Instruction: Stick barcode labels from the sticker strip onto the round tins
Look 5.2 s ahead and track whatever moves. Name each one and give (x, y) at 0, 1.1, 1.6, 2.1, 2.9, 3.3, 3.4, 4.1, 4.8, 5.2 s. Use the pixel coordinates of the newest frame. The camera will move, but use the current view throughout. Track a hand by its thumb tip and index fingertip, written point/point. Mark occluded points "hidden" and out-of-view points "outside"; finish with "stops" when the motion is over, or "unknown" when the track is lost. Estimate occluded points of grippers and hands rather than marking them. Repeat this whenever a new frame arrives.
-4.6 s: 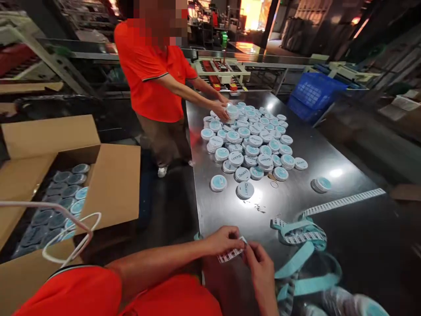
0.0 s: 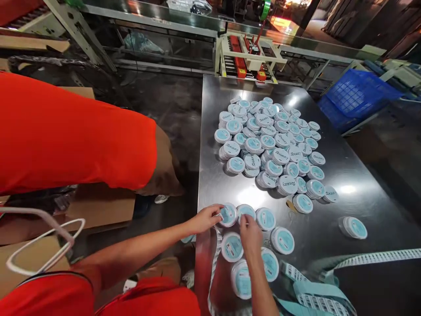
barcode sticker strip: (218, 239) (207, 245) (203, 276) (206, 279) (222, 261) (222, 260) (222, 260) (215, 255) (208, 281) (219, 278)
left hand: (221, 218)/(217, 218) (221, 222)/(214, 220) (215, 271)/(206, 267) (216, 284)/(212, 268) (221, 246)/(220, 246) (221, 245)/(222, 247) (221, 244)/(223, 247) (221, 245)/(217, 247) (220, 274)/(211, 276) (220, 272)/(221, 274)
right hand: (245, 216)/(244, 214) (233, 236)/(237, 227) (225, 261)/(229, 249) (216, 270)/(217, 279) (233, 224)/(236, 228) (234, 224)/(236, 228) (234, 224)/(236, 228) (230, 237)/(232, 235) (232, 271)/(232, 276) (235, 256)/(235, 262)

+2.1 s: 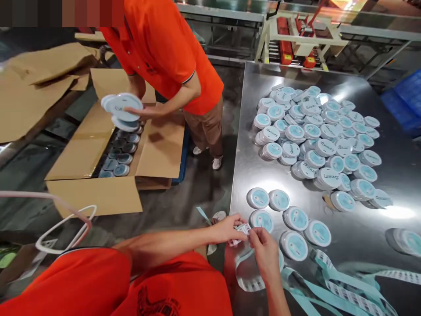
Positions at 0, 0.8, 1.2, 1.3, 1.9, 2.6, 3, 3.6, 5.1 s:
barcode sticker strip: (239, 234) (250, 229) (250, 228) (250, 228) (248, 220) (240, 238) (246, 241) (246, 242) (246, 273)
left hand: (248, 240)/(244, 229) (250, 217)/(248, 218) (250, 216)/(250, 219) (250, 215)/(251, 219) (254, 213)/(250, 214) (250, 236)/(242, 235) (248, 237)/(247, 239) (250, 234)/(247, 237) (251, 270)/(250, 270)
right hand: (250, 229)/(249, 237) (264, 201)/(265, 206) (264, 202)/(265, 206) (264, 202)/(265, 206) (264, 207)/(264, 208) (262, 236)/(260, 241) (264, 227)/(262, 233) (264, 226)/(263, 234) (264, 262)/(266, 251)

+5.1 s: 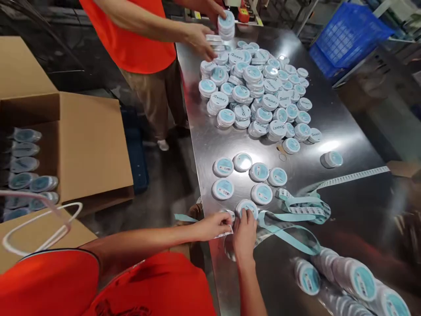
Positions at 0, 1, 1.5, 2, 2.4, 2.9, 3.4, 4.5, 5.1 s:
barcode sticker strip: (224, 233) (216, 228) (221, 229) (231, 230) (230, 232) (231, 234) (229, 231) (230, 225) (230, 228)
round white and teal tin: (247, 210) (240, 208) (236, 207) (236, 207) (236, 207) (236, 207) (236, 208) hidden (232, 203)
left hand: (228, 230)/(227, 229) (228, 225)/(227, 225) (229, 226)/(225, 226) (226, 229)/(224, 229) (227, 225)/(226, 226) (228, 225)/(227, 226) (228, 228)/(228, 227) (255, 213)/(253, 212) (254, 212)/(254, 212)

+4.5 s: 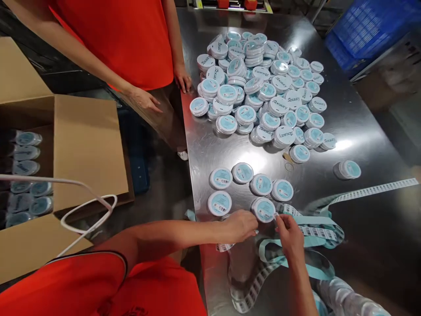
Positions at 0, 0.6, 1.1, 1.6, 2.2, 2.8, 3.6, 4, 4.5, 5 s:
barcode sticker strip: (227, 247) (227, 248) (226, 249) (236, 232) (235, 234) (227, 222) (221, 230) (220, 232) (218, 234) (235, 215)
left hand: (255, 235)/(254, 232) (255, 231)/(255, 231) (253, 231)/(253, 231) (254, 216)/(252, 218) (250, 225)/(247, 220) (256, 204)/(253, 202) (252, 212)/(257, 210) (251, 212)/(257, 209) (249, 212)/(257, 210) (253, 198)/(248, 202)
right hand: (276, 216)/(275, 220) (267, 214)/(269, 219) (267, 214)/(269, 219) (264, 214)/(267, 217) (253, 222)/(251, 226) (267, 182)/(272, 172) (266, 191)/(269, 196) (265, 191)/(269, 196) (264, 191)/(269, 196) (260, 192)/(259, 194)

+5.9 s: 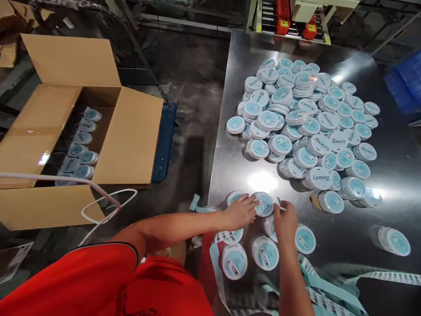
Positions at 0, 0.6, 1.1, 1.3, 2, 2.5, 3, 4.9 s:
barcode sticker strip: (227, 235) (224, 243) (219, 243) (219, 243) (241, 235) (277, 257) (242, 272) (209, 224)
left hand: (254, 223)/(251, 219) (254, 223)/(253, 220) (253, 222)/(254, 221) (253, 222)/(254, 221) (265, 221)/(259, 224) (279, 264)/(276, 262) (292, 263)/(289, 257) (228, 214)/(216, 213)

